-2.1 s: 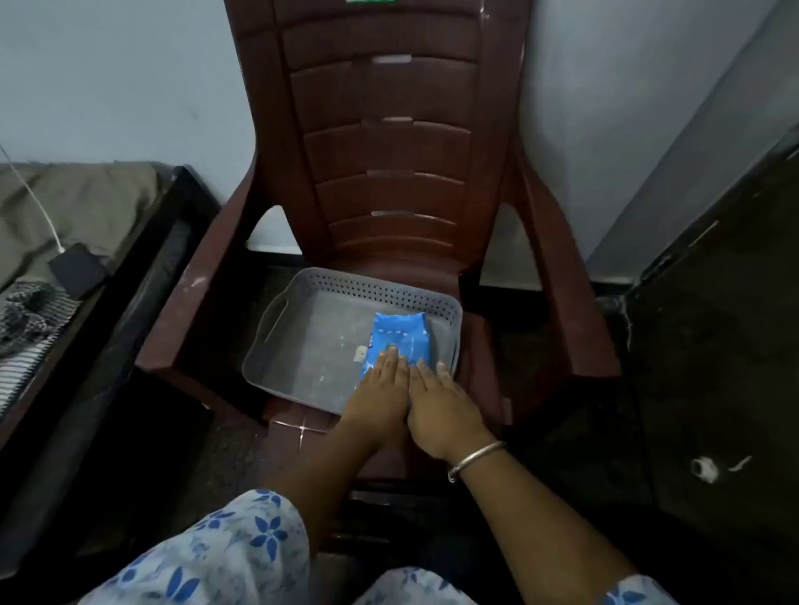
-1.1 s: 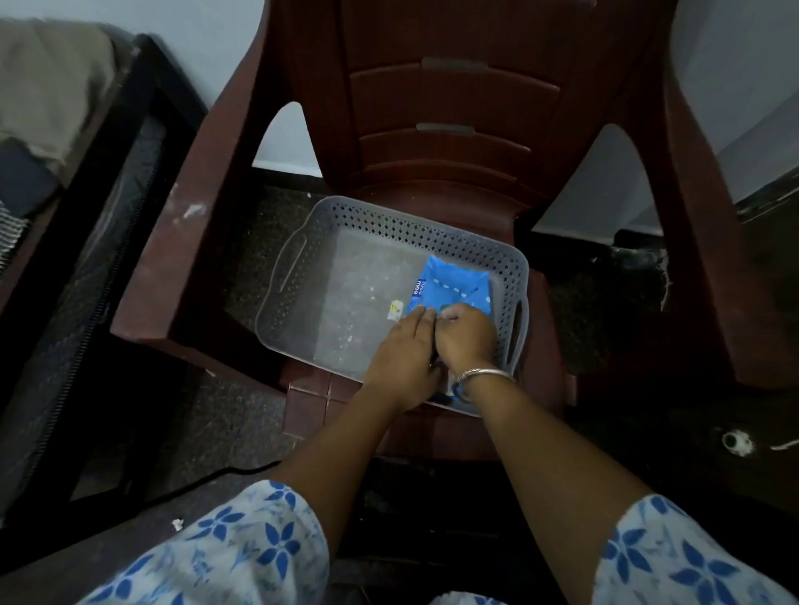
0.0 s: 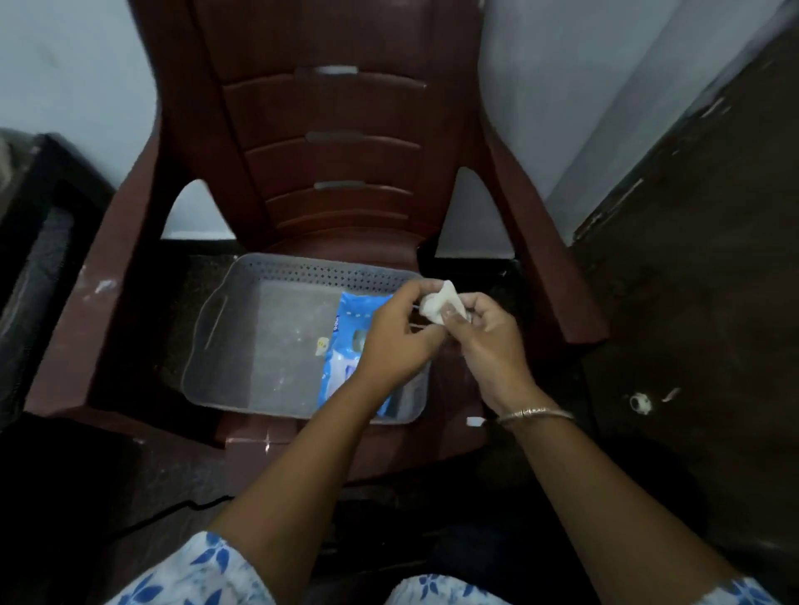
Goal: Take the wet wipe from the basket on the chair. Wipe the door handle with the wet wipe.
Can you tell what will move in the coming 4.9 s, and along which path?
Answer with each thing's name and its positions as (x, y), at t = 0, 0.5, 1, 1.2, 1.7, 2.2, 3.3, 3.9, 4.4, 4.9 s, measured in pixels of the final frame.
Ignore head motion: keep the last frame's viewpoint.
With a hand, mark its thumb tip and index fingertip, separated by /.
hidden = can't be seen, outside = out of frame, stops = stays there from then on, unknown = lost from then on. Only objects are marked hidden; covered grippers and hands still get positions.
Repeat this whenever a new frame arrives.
white wet wipe: (442, 303) outside hidden hidden hidden hidden hidden hidden hidden hidden
left hand: (447, 323)/(449, 290) outside unknown
right hand: (443, 306)/(439, 304) outside unknown

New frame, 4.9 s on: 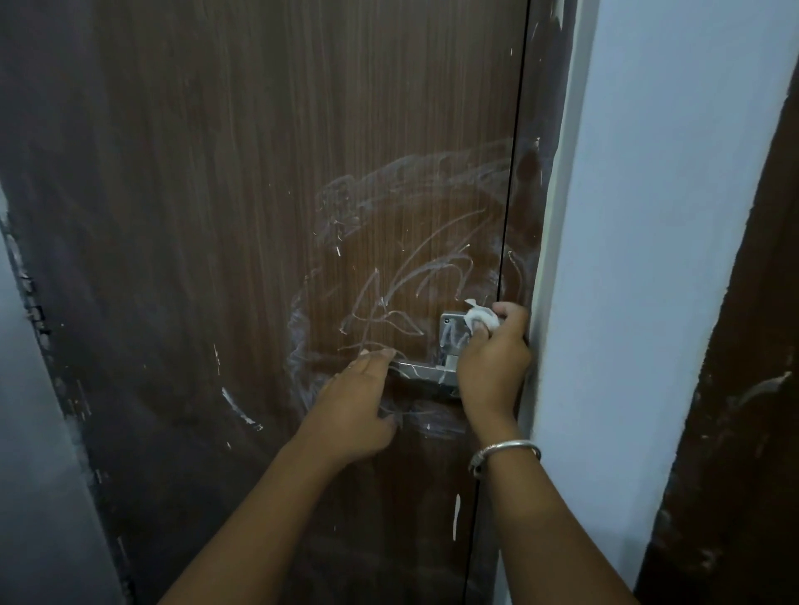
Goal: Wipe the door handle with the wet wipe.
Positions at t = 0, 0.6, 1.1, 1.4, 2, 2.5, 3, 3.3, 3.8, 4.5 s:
white wet wipe: (481, 317) (470, 343) (472, 339) (471, 371) (464, 400) (438, 399) (433, 399) (434, 401) (415, 393) (408, 383)
left hand: (395, 412)/(391, 338) (387, 419)/(388, 339) (389, 421)/(388, 339) (390, 422)/(389, 340) (396, 424)/(388, 340) (399, 426)/(390, 340) (400, 424)/(391, 339) (396, 424)/(390, 339) (394, 421)/(388, 340) (420, 394)/(416, 380)
right hand: (478, 319)/(491, 305) (475, 349)/(473, 335) (474, 343)/(480, 327) (475, 373)/(476, 360) (463, 397)/(466, 390) (435, 396)/(438, 394) (428, 395)/(429, 391) (430, 398)/(427, 395) (412, 377)/(414, 374) (416, 405)/(413, 380)

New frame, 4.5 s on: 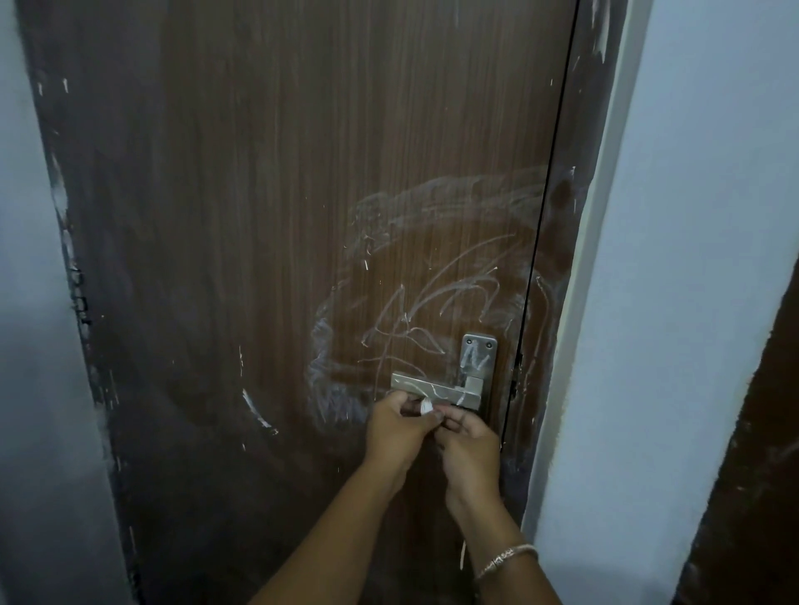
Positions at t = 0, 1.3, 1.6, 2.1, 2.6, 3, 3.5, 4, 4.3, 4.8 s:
white wet wipe: (427, 407) (441, 414) (440, 410) (451, 376) (459, 333) (460, 340) (457, 344) (449, 357) (453, 351) (445, 369)
left hand: (439, 419)/(436, 404) (425, 425)/(443, 409) (400, 367)/(441, 397) (443, 369)/(448, 375) (460, 333)/(455, 330) (457, 339)/(455, 343) (459, 352)/(453, 342) (426, 351)/(429, 346) (443, 343)/(439, 340) (431, 365)/(459, 335)
right hand: (434, 430)/(432, 404) (471, 404)/(482, 373) (461, 405)/(481, 367) (461, 406)/(481, 362) (462, 403)/(482, 361) (462, 405)/(480, 366) (460, 353)/(460, 322) (477, 342)/(489, 330) (472, 355)/(463, 346) (442, 375)/(434, 350)

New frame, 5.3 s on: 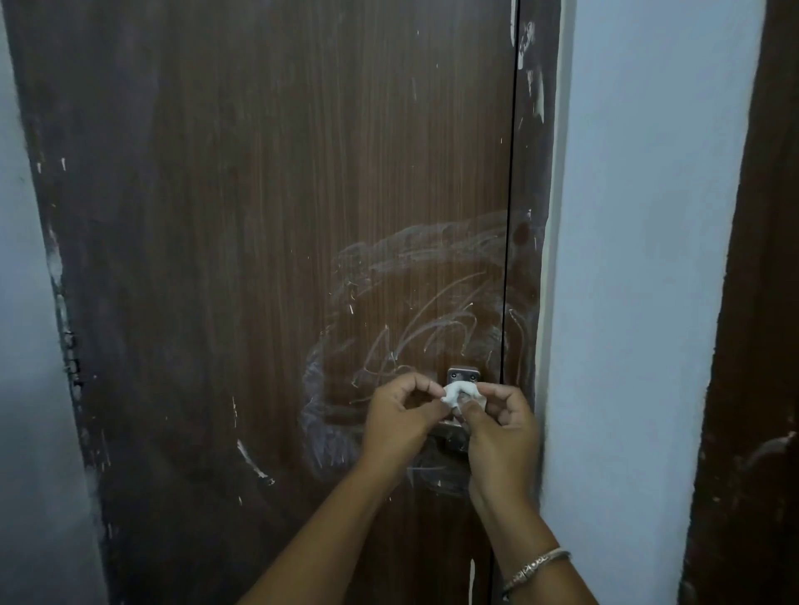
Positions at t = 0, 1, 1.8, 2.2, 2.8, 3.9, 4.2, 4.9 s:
white wet wipe: (462, 395) (456, 374) (457, 376) (470, 381) (453, 387) (464, 385) (464, 389) (461, 395)
left hand: (447, 407)/(447, 399) (407, 411)/(407, 390) (417, 444)/(395, 388) (413, 447)/(383, 391) (406, 458)/(366, 400) (415, 459)/(374, 395) (413, 460)/(382, 403) (405, 465)/(383, 396)
right hand: (459, 396)/(471, 385) (457, 389)/(456, 378) (462, 389)/(461, 385) (473, 392)/(472, 392) (463, 395)/(461, 401) (467, 384)/(467, 383) (467, 387)/(465, 390) (447, 391)/(443, 395)

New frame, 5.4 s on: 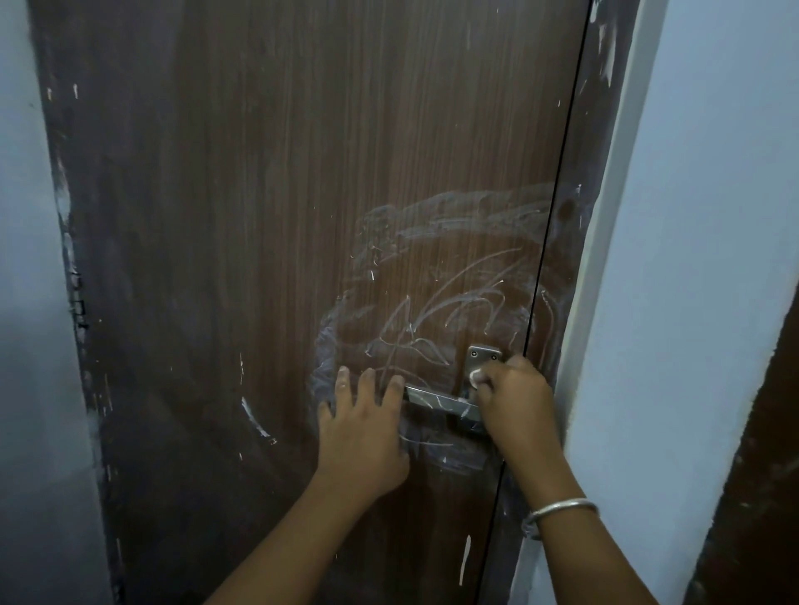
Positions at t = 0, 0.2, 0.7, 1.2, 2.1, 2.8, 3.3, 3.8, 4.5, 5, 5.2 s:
white wet wipe: (477, 378) (487, 372) (496, 397) (496, 406) (458, 384) (466, 382) (461, 379) (494, 443) (462, 425) (474, 429) (496, 428)
left hand: (403, 442)/(398, 367) (403, 447)/(398, 368) (407, 453)/(399, 366) (408, 456)/(398, 367) (403, 459)/(397, 368) (397, 458)/(397, 369) (392, 456)/(395, 368) (397, 457)/(398, 370) (398, 464)/(399, 372) stops
right hand: (484, 372)/(477, 375) (498, 376)/(488, 369) (495, 401)/(492, 388) (496, 412)/(493, 396) (463, 374)/(464, 372) (471, 374)/(462, 381) (461, 356)/(458, 361) (471, 437)/(498, 417) (456, 420)/(486, 417) (464, 422)/(491, 426) (484, 423)/(509, 439)

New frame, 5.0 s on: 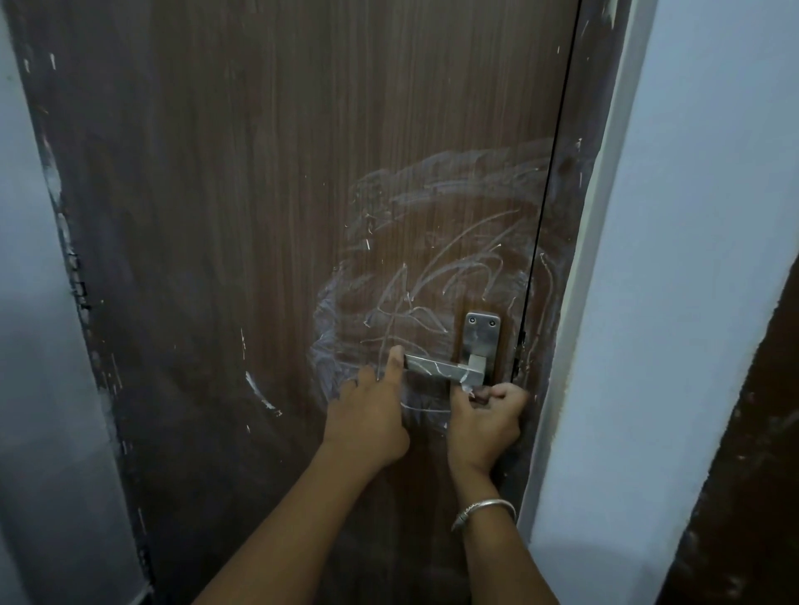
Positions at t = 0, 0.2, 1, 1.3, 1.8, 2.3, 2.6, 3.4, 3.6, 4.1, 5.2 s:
white wet wipe: (473, 394) (495, 393) (478, 399) (487, 400) (474, 409) (467, 397) (492, 407) (508, 320) (504, 322) (487, 330) (474, 360)
left hand: (398, 428)/(398, 341) (397, 430)/(397, 340) (401, 429)/(398, 339) (399, 430)/(398, 339) (407, 430)/(397, 338) (405, 431)/(398, 338) (405, 430)/(396, 338) (407, 430)/(396, 338) (407, 428)/(396, 336) (407, 429)/(395, 337) (416, 422)/(394, 331)
right hand: (463, 388)/(490, 391) (483, 388)/(508, 402) (472, 394)/(484, 408) (482, 400)/(495, 414) (470, 407)/(479, 423) (465, 397)/(478, 415) (486, 408)/(499, 425) (510, 323)/(513, 314) (508, 325)/(508, 314) (491, 339)/(492, 330) (494, 367)/(467, 351)

